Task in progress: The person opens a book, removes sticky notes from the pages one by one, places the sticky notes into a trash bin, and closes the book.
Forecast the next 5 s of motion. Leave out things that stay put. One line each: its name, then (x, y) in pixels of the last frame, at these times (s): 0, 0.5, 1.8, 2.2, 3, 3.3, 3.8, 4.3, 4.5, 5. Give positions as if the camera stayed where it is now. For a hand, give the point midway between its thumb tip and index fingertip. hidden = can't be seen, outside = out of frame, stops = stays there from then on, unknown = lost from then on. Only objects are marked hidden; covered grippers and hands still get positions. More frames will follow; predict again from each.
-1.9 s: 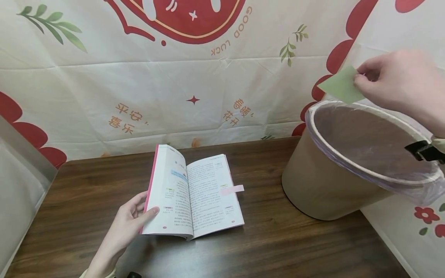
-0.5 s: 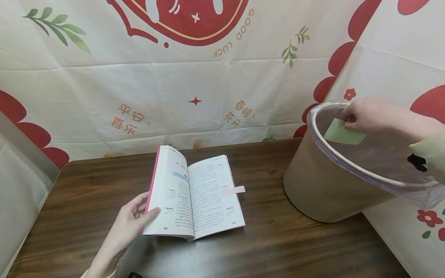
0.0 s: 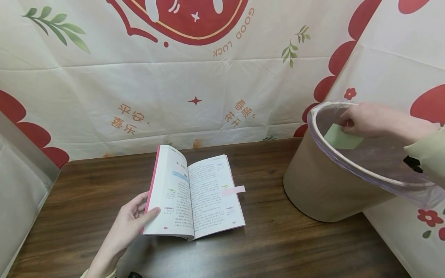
right hand: (350, 130) (352, 120) (268, 154) (250, 175) (245, 187) (245, 191) (246, 197) stops

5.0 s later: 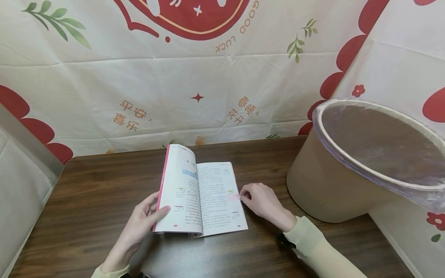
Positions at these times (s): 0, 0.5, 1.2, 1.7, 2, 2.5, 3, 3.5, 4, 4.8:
pink sticky note strip: (236, 198) (236, 198) (236, 198) (237, 198) (238, 199) (244, 186) (247, 175) (255, 165) (276, 145) (336, 104)
right hand: (248, 198) (249, 202) (251, 203) (252, 202) (254, 200) (261, 189) (266, 178) (276, 169) (300, 150) (360, 110)

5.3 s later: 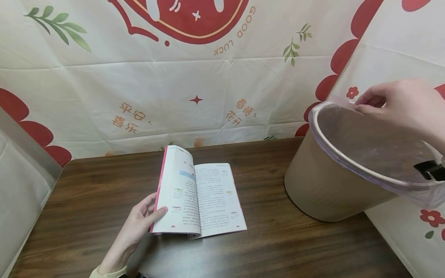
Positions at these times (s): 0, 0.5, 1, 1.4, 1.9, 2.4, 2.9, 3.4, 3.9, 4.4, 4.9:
pink sticky note strip: (342, 103) (340, 114) (336, 129) hidden hidden hidden hidden hidden hidden hidden hidden
right hand: (364, 109) (359, 120) (355, 131) (352, 132) (347, 104) (338, 96) (298, 114) (258, 153) (243, 177) (240, 186) (247, 178)

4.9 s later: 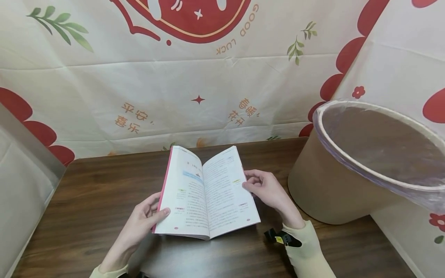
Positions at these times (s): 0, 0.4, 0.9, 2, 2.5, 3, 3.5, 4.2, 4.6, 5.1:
pink and white paperback book: (206, 195) (205, 195) (201, 194) (181, 197) (179, 196) (181, 196) (182, 196) (194, 198) (202, 197) (204, 197)
left hand: (177, 201) (173, 201) (169, 201) (166, 203) (166, 204) (165, 203) (167, 201) (177, 205) (184, 205) (186, 205)
right hand: (249, 179) (246, 177) (233, 174) (186, 181) (174, 187) (170, 189) (197, 180) (228, 195) (230, 199) (233, 199)

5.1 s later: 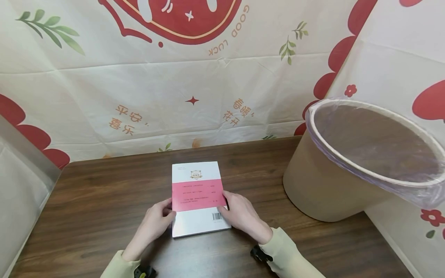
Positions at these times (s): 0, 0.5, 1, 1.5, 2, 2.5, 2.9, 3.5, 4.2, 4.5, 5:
pink and white paperback book: (199, 197) (200, 197) (201, 198) (203, 198) (203, 197) (209, 194) (208, 193) (196, 192) (189, 196) (194, 185) (200, 189)
left hand: (181, 205) (181, 206) (182, 207) (188, 206) (200, 197) (210, 187) (211, 183) (202, 177) (180, 179) (177, 177) (180, 181)
right hand: (228, 199) (229, 198) (232, 194) (233, 190) (232, 187) (232, 181) (224, 179) (208, 178) (218, 180) (228, 177) (231, 181)

